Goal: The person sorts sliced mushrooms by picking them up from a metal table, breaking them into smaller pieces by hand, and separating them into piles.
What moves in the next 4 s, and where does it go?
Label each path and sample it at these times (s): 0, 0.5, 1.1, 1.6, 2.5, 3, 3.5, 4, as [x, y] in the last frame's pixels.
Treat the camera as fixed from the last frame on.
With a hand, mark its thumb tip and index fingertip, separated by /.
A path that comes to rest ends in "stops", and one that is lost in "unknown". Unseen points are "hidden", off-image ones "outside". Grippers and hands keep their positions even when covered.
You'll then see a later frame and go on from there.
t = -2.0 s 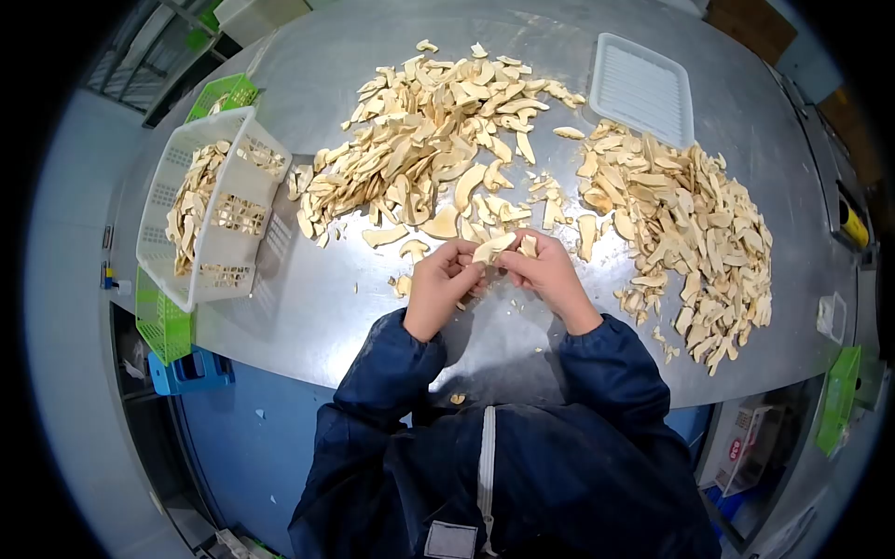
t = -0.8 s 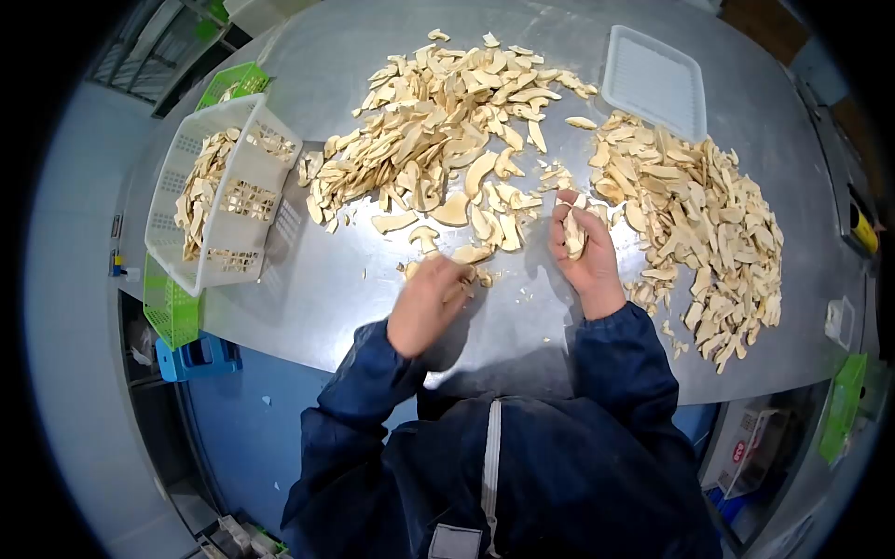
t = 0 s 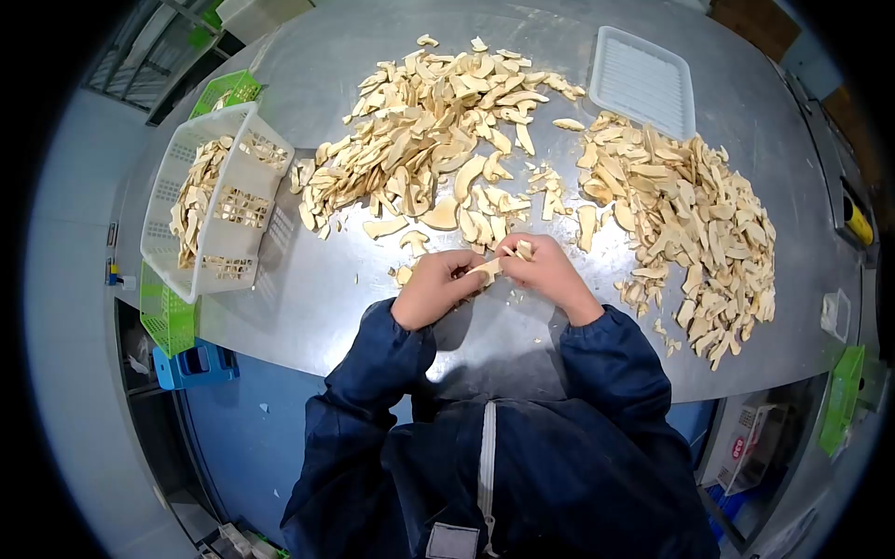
bunch of dried mushroom slices: [522, 252] [541, 255] [531, 244] [547, 247] [562, 235] [534, 242] [552, 239] [566, 231]
pale mushroom slice: hidden hidden hidden hidden [485, 234] [514, 232] hidden hidden
left hand: [484, 275]/[485, 278] [482, 281]/[491, 274] [477, 271]/[487, 259] [489, 271]/[497, 265] [496, 247]/[478, 219] [504, 242]/[492, 212] [488, 231]/[471, 201] [495, 256]/[484, 252]
right hand: [502, 263]/[497, 260] [521, 238]/[510, 238] [509, 249]/[503, 248] [549, 214]/[537, 212] [562, 205]/[547, 198] [543, 208]/[509, 207] [549, 210]/[535, 200] [566, 205]/[548, 188]

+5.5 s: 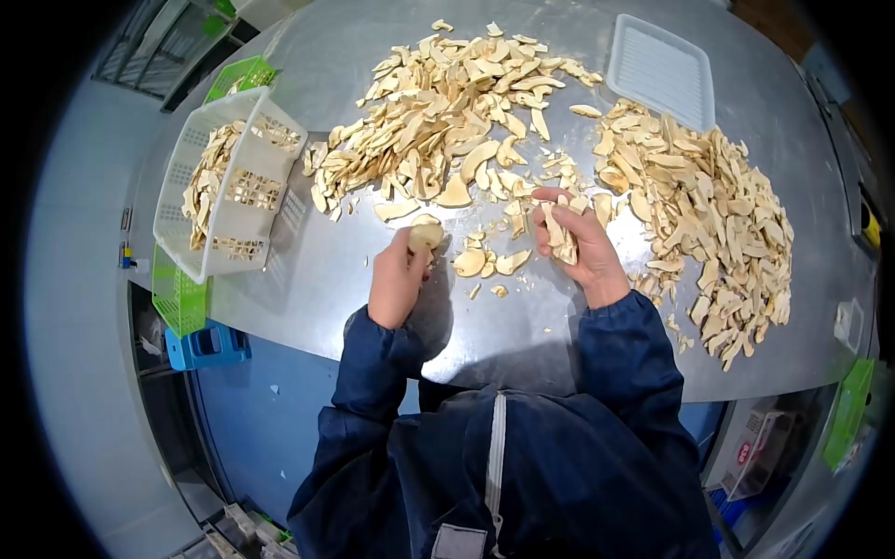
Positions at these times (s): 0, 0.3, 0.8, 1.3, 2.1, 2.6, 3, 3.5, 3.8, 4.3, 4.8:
bunch of dried mushroom slices: [561, 233] [559, 259] [500, 348] [497, 296] [541, 235] [527, 259] [525, 247] [516, 263] [527, 255] [550, 240] [546, 244]
rounded mushroom slice: [470, 261] [477, 265] [465, 236] [497, 237] hidden hidden hidden hidden hidden hidden hidden
curved mushroom slice: hidden hidden hidden hidden [455, 217] [497, 237] [504, 218] [495, 248] [495, 238] hidden hidden
long mushroom slice: [397, 210] [397, 210] [397, 210] [397, 210] [397, 210] [397, 210] [397, 210] [397, 210] [397, 210] [394, 209] [455, 205]
left hand: [429, 250]/[423, 242] [494, 282]/[504, 233] [454, 242]/[462, 222] [467, 259]/[478, 246] [442, 226]/[437, 221] [488, 226]/[492, 221] [496, 234]/[494, 238] [482, 232]/[480, 227] [481, 226]/[481, 223] [381, 219]/[375, 203] [436, 219]/[438, 214]
right hand: [555, 208]/[535, 195] [555, 255]/[525, 239] [497, 369]/[462, 356] [478, 306]/[469, 272] [528, 217]/[520, 192] [508, 235]/[503, 233] [511, 224]/[512, 221] [497, 253]/[499, 246] [503, 240]/[502, 235] [545, 210]/[540, 208] [537, 211]/[533, 209]

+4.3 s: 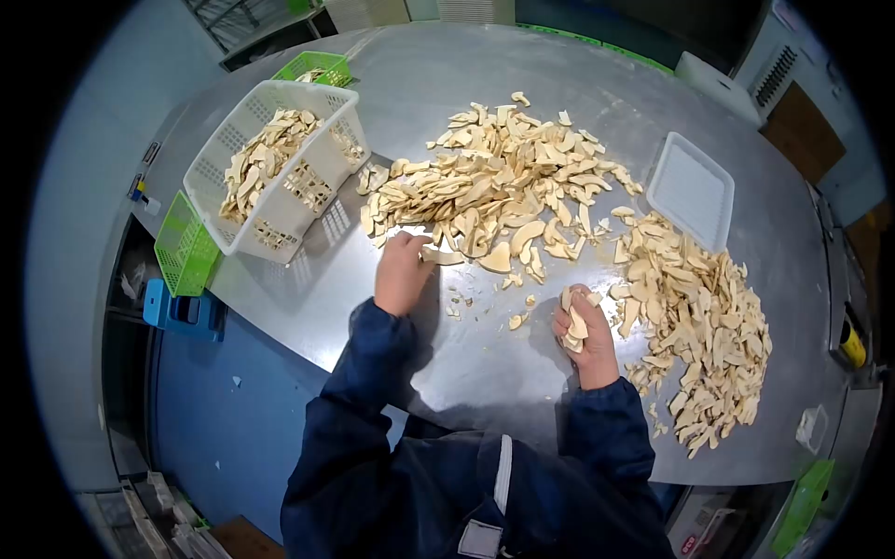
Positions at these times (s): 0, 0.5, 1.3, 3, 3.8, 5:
bunch of dried mushroom slices: [575, 321] [570, 324] [582, 314] [366, 117] hidden hidden
long mushroom slice: [442, 256] [502, 271] [549, 319] hidden [532, 317] [532, 317]
left hand: [430, 262]/[430, 245] [485, 278]/[485, 274] [477, 244]/[468, 220] [440, 250]/[449, 226] [464, 447]/[478, 455] [378, 468]/[386, 484]
right hand: [578, 296]/[573, 293] [570, 295]/[566, 292] [592, 285]/[587, 283] [356, 83]/[355, 98] [638, 115]/[618, 114] [462, 170]/[473, 159]

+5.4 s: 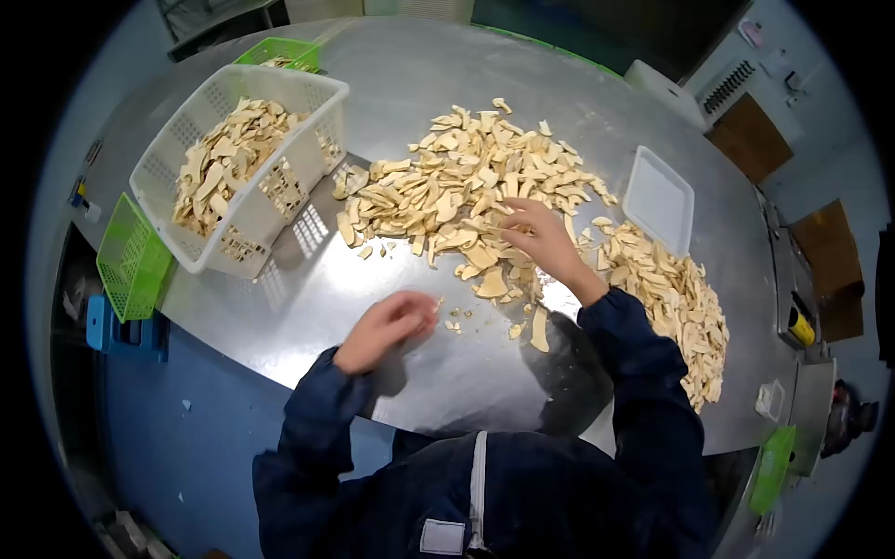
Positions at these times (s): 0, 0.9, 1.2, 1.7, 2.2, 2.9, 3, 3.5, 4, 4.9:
bunch of dried mushroom slices: hidden hidden hidden [469, 302] [465, 288] [467, 306] [467, 307] [469, 314] [461, 304] [443, 274]
long mushroom slice: [540, 328] [495, 330] hidden hidden hidden hidden hidden hidden hidden hidden
left hand: [421, 321]/[433, 303] [493, 316]/[498, 333] [475, 278]/[490, 287] [474, 271]/[498, 289] [463, 252]/[493, 255] [477, 278]/[505, 292] [477, 279]/[506, 290] [477, 280]/[502, 285] [476, 281]/[482, 257] [445, 255]/[462, 237]
right hand: [508, 226]/[511, 217] [514, 329]/[517, 343] [542, 251]/[545, 250] [506, 251]/[507, 243] [504, 239]/[501, 241] [505, 245]/[514, 243] [507, 242]/[517, 244] [482, 262]/[483, 251] [496, 284]/[498, 297] [564, 258]/[564, 256]

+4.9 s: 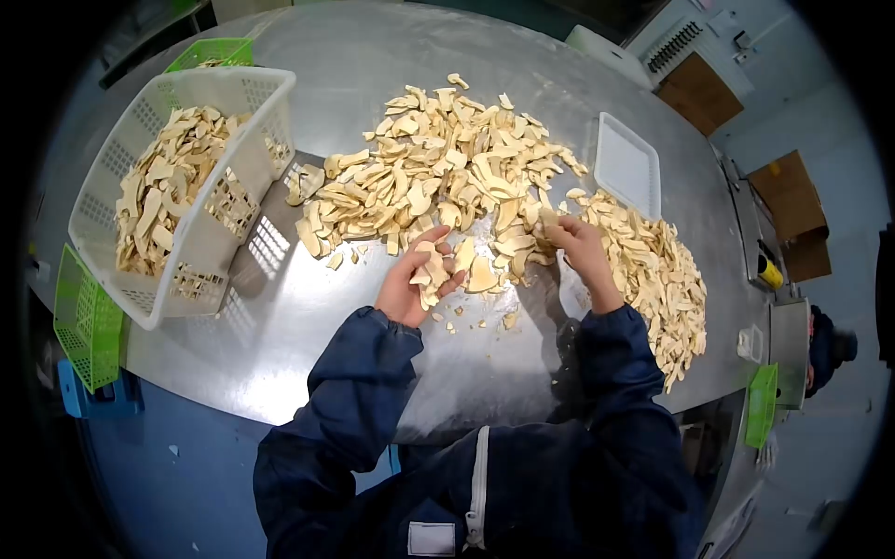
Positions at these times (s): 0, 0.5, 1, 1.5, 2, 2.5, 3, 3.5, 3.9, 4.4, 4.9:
bunch of dried mushroom slices: [429, 274] [437, 289] [447, 299] [437, 290] [446, 302] [420, 285] [442, 302] [447, 305] [451, 300] [448, 306] [455, 310]
left hand: [430, 254]/[443, 230] [451, 267]/[457, 250] [454, 270]/[459, 266] [443, 261]/[450, 246] [461, 276]/[463, 271] [416, 252]/[422, 236] [452, 271]/[467, 263] [452, 277]/[461, 245] [456, 278]/[467, 249] [456, 274]/[467, 261] [472, 284]/[480, 264]
right hand: [548, 237]/[546, 234] [525, 251]/[524, 253] [484, 297]/[486, 311] [520, 234]/[521, 225] [478, 299]/[484, 314] [511, 276]/[508, 265] [543, 244]/[529, 248] [485, 286]/[479, 265] [600, 247]/[586, 243] [564, 284]/[555, 266] [548, 258]/[536, 263]

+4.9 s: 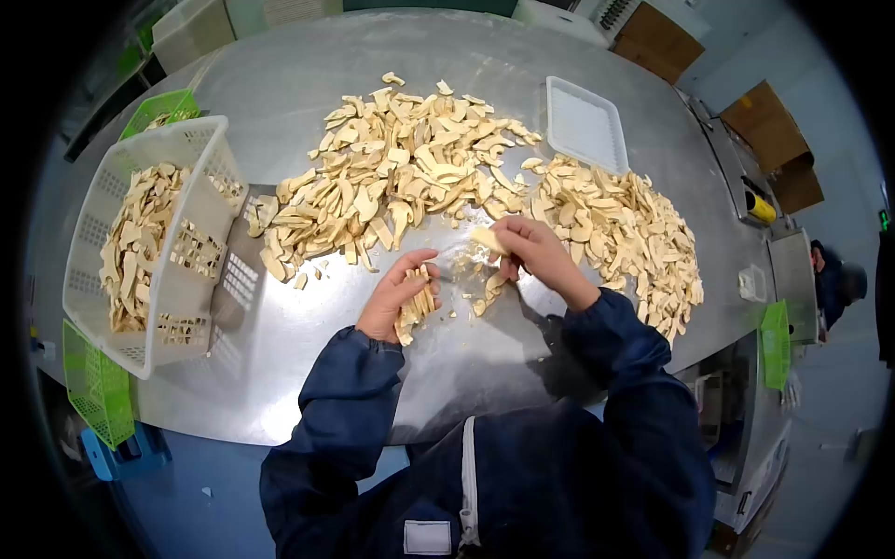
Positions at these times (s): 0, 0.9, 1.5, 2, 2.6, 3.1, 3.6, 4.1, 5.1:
bunch of dried mushroom slices: [414, 306] [410, 312] [418, 315] [423, 329] [423, 299] [430, 322] [432, 323] [418, 310] [414, 317]
flat oblong mushroom slice: [488, 240] [411, 286] hidden hidden hidden hidden hidden hidden hidden
fan-shaped mushroom slice: hidden hidden [479, 275] [455, 315] [452, 292] [445, 293] [441, 300] hidden hidden
left hand: [424, 278]/[432, 255] [414, 280]/[414, 273] [433, 288]/[446, 274] [453, 307]/[453, 300] [446, 300]/[446, 283] [448, 294]/[456, 274] [447, 303]/[453, 287] [418, 282]/[435, 262] [428, 294]/[453, 268]
right hand: [500, 235]/[490, 243] [528, 258]/[523, 249] [483, 279]/[487, 284] [468, 300]/[465, 296] [472, 278]/[472, 311] [465, 303]/[472, 315] [472, 304]/[478, 313] [573, 266]/[571, 259] [488, 264]/[473, 250]

